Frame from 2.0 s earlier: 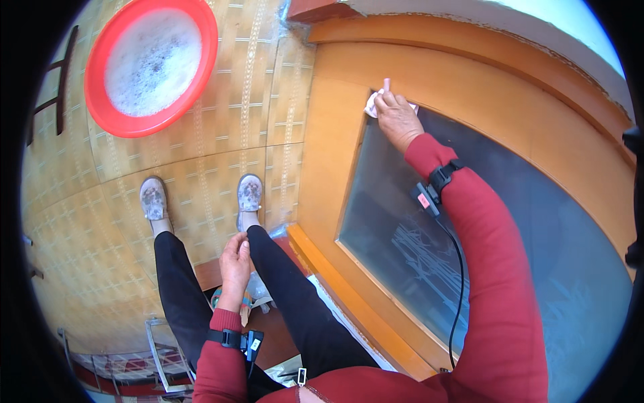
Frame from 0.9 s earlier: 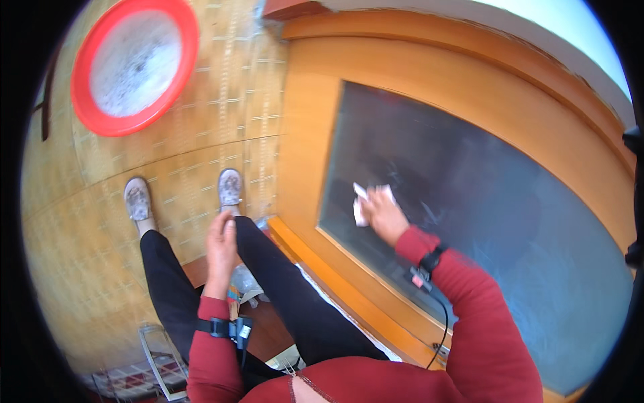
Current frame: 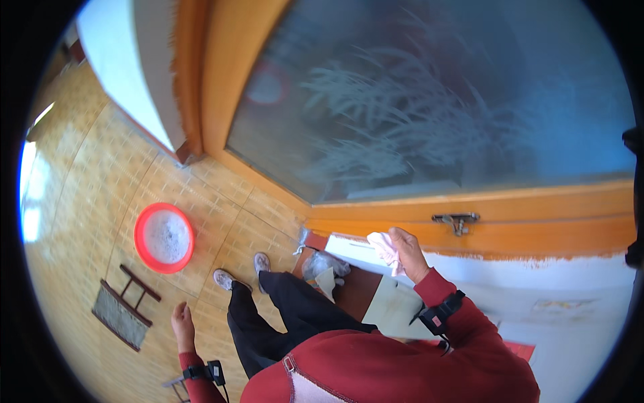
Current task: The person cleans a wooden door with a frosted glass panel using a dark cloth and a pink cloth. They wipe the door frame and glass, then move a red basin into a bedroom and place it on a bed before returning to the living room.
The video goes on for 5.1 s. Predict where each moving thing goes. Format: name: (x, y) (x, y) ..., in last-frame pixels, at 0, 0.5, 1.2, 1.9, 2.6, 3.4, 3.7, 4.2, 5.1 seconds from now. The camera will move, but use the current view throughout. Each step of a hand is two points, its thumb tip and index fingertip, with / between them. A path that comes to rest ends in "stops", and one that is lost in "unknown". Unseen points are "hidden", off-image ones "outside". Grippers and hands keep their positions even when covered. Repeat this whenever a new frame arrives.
pink cloth: (385, 250) (422, 225) (428, 182) (442, 127) (271, 321) (266, 344) (257, 342) (270, 323) (383, 271)
wooden door with frosted glass: (433, 106) (389, 101) (334, 69) (333, 98) (338, 94) stops
red basin: (164, 238) (164, 238) (164, 238) (164, 238) (164, 238) (169, 238) (177, 246) (202, 269) (285, 174)
left hand: (185, 307)/(184, 302) (382, 139)/(406, 134) (487, 108)/(513, 109) (203, 312)/(204, 304) (180, 285)/(173, 283) (174, 273)/(173, 270) (176, 287)/(174, 282) (181, 313)/(172, 290) (231, 210)/(225, 185)
right hand: (392, 227)/(383, 235) (444, 215)/(431, 212) (444, 169)/(440, 173) (442, 117)/(441, 116) (271, 326)/(272, 320) (271, 349)/(263, 341) (265, 349)/(260, 342) (278, 329)/(271, 320) (379, 271)/(392, 264)

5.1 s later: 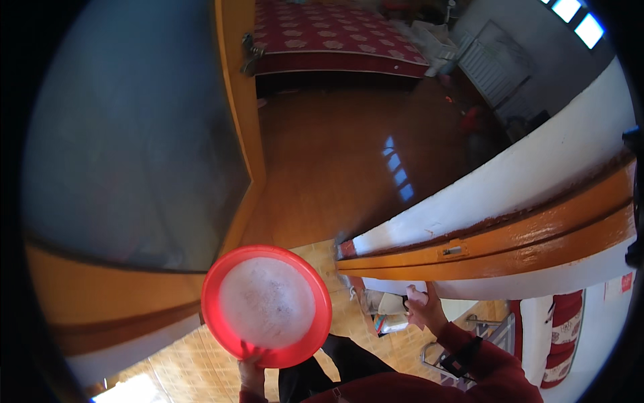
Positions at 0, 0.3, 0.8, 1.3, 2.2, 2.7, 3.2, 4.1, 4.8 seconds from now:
pink cloth: (415, 299) (416, 299) (405, 307) (409, 307) hidden hidden (417, 113) (371, 81) (299, 65)
red basin: (267, 305) (279, 259) (305, 210) (335, 174) (347, 125) (378, 98) (360, 78) (321, 74) (255, 72)
left hand: (260, 355)/(244, 337) (251, 307)/(242, 285) (263, 246)/(262, 231) (291, 195)/(292, 187) (317, 133)/(319, 136) (344, 112)/(346, 111) (341, 109)/(337, 109) (324, 111)/(317, 113) (279, 103)/(268, 109)
right hand: (410, 304)/(420, 283) (409, 295)/(415, 284) (410, 294)/(409, 293) (410, 293)/(405, 311) (384, 303)/(381, 307) (424, 204)/(424, 209) (412, 106)/(410, 114) (354, 78)/(351, 83) (284, 68)/(279, 72)

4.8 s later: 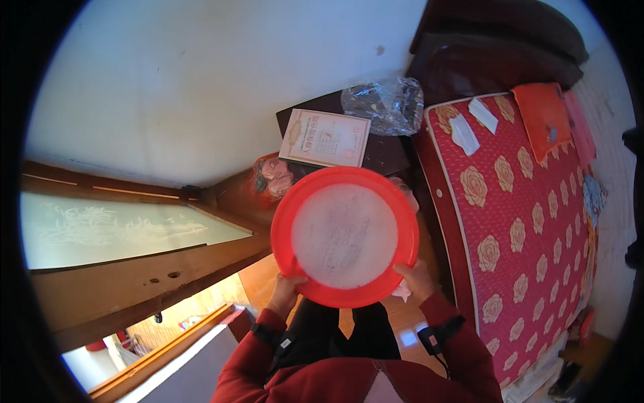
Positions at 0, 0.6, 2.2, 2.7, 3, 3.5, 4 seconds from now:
pink cloth: (402, 290) (429, 251) (452, 323) (434, 350) (437, 349) (448, 337) (456, 339)
red basin: (345, 237) (377, 190) (434, 257) (428, 283) (427, 284) (436, 272) (447, 276)
pink certificate booklet: (325, 139) (325, 139) (326, 131) (487, 117) (504, 146) stops
clear plastic bag: (383, 106) (383, 106) (383, 106) (383, 106) (383, 106) (384, 128) (509, 125)
left hand: (305, 279)/(304, 260) (333, 220)/(334, 211) (318, 145)/(314, 141) (488, 127)/(488, 125) (429, 154)/(424, 141) (366, 142)/(367, 135) (477, 141)/(484, 130)
right hand: (395, 267)/(394, 257) (425, 228)/(423, 219) (458, 301)/(457, 292) (445, 329)/(448, 318) (446, 329)/(446, 321) (456, 317)/(454, 309) (464, 320)/(463, 311)

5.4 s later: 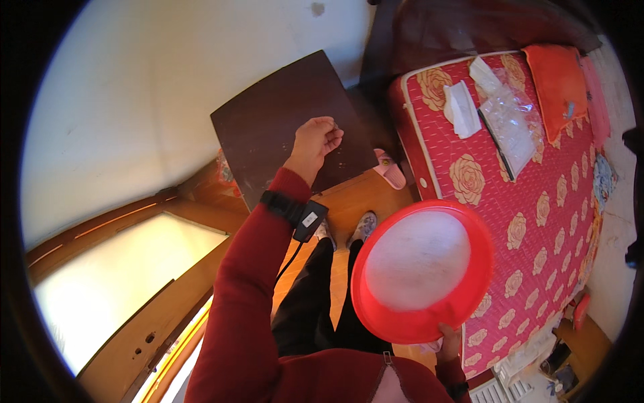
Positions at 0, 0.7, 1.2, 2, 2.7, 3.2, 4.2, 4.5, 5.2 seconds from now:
pink cloth: (432, 346) (428, 337) (439, 325) (471, 283) (489, 246) (501, 242) (504, 240) (493, 274) (364, 270)
wooden door with frosted glass: (121, 282) (121, 282) (121, 282) (121, 282) (122, 302) (149, 273) (139, 282) (135, 282) (144, 275)
red basin: (422, 271) (432, 266) (439, 259) (488, 218) (494, 190) (497, 180) (499, 178) (496, 187) (496, 187)
left hand: (331, 122)/(331, 117) (384, 254)/(388, 234) (381, 264)/(387, 238) (258, 261)/(250, 245) (221, 277)/(214, 272) (222, 291)/(211, 280) (229, 295)/(221, 291) (234, 295)/(224, 287) (370, 274)/(366, 252)
right hand: (441, 326)/(441, 313) (437, 318)/(439, 305) (448, 303)/(450, 290) (478, 272)/(480, 264) (488, 247)/(496, 228) (503, 227)/(503, 221) (519, 223)/(510, 221) (503, 253)/(497, 249) (387, 277)/(379, 252)

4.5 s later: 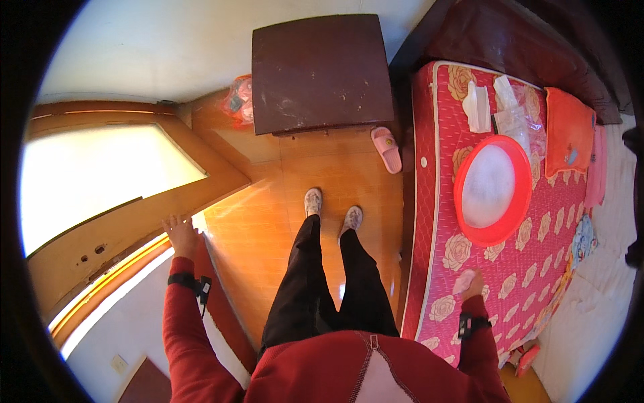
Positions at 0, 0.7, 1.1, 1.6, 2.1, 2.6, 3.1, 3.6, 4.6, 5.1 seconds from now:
pink cloth: (464, 282) (350, 226) (307, 203) (320, 218) (360, 228) (359, 233) (319, 271) (304, 279) (234, 328) (244, 336)
wooden door with frosted glass: (101, 181) (113, 174) (113, 174) (113, 174) (113, 174) (113, 174) (113, 174) (113, 174) (113, 174) (120, 149)
left hand: (197, 229)/(190, 217) (354, 233)/(354, 210) (313, 205)/(317, 196) (329, 212)/(326, 211) (369, 222)/(366, 222) (338, 212)/(360, 213) (309, 260)/(312, 251) (302, 284)/(290, 260) (223, 320)/(227, 317) (232, 328)/(237, 328)
right hand: (479, 263)/(473, 259) (374, 238)/(371, 211) (481, 245)/(482, 242) (478, 213)/(483, 195) (478, 204)/(482, 186) (493, 210)/(494, 197) (499, 206)/(502, 192) (496, 188)/(497, 172) (201, 287)/(188, 274) (146, 255)/(123, 232)

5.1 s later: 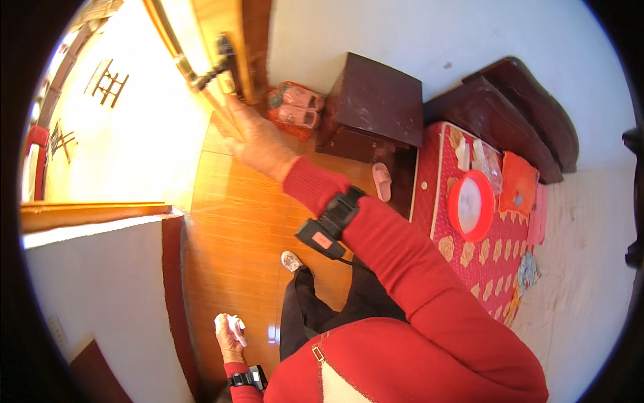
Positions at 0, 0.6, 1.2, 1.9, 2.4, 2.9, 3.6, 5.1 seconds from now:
pink cloth: (233, 327) (216, 319) (186, 295) (190, 293) hidden hidden (92, 164) (99, 56)
wooden door with frosted glass: (216, 50) (277, 4) stops
dark cloth: hidden hidden (54, 256) (54, 256) (54, 256) (54, 256) (54, 256) (56, 193)
left hand: (219, 315)/(223, 317) (204, 307)/(208, 307) (174, 286)/(176, 288) (182, 282)/(186, 286) (191, 200)/(197, 196) (143, 161)/(144, 156) (94, 171)/(92, 168) (101, 61)/(101, 59)
right hand: (227, 138)/(229, 93) (303, 140)/(303, 116) (220, 135)/(218, 130) (159, 70)/(157, 71) (145, 53)/(148, 53) (114, 69)/(116, 69) (52, 162)/(52, 164) (55, 195)/(57, 201)

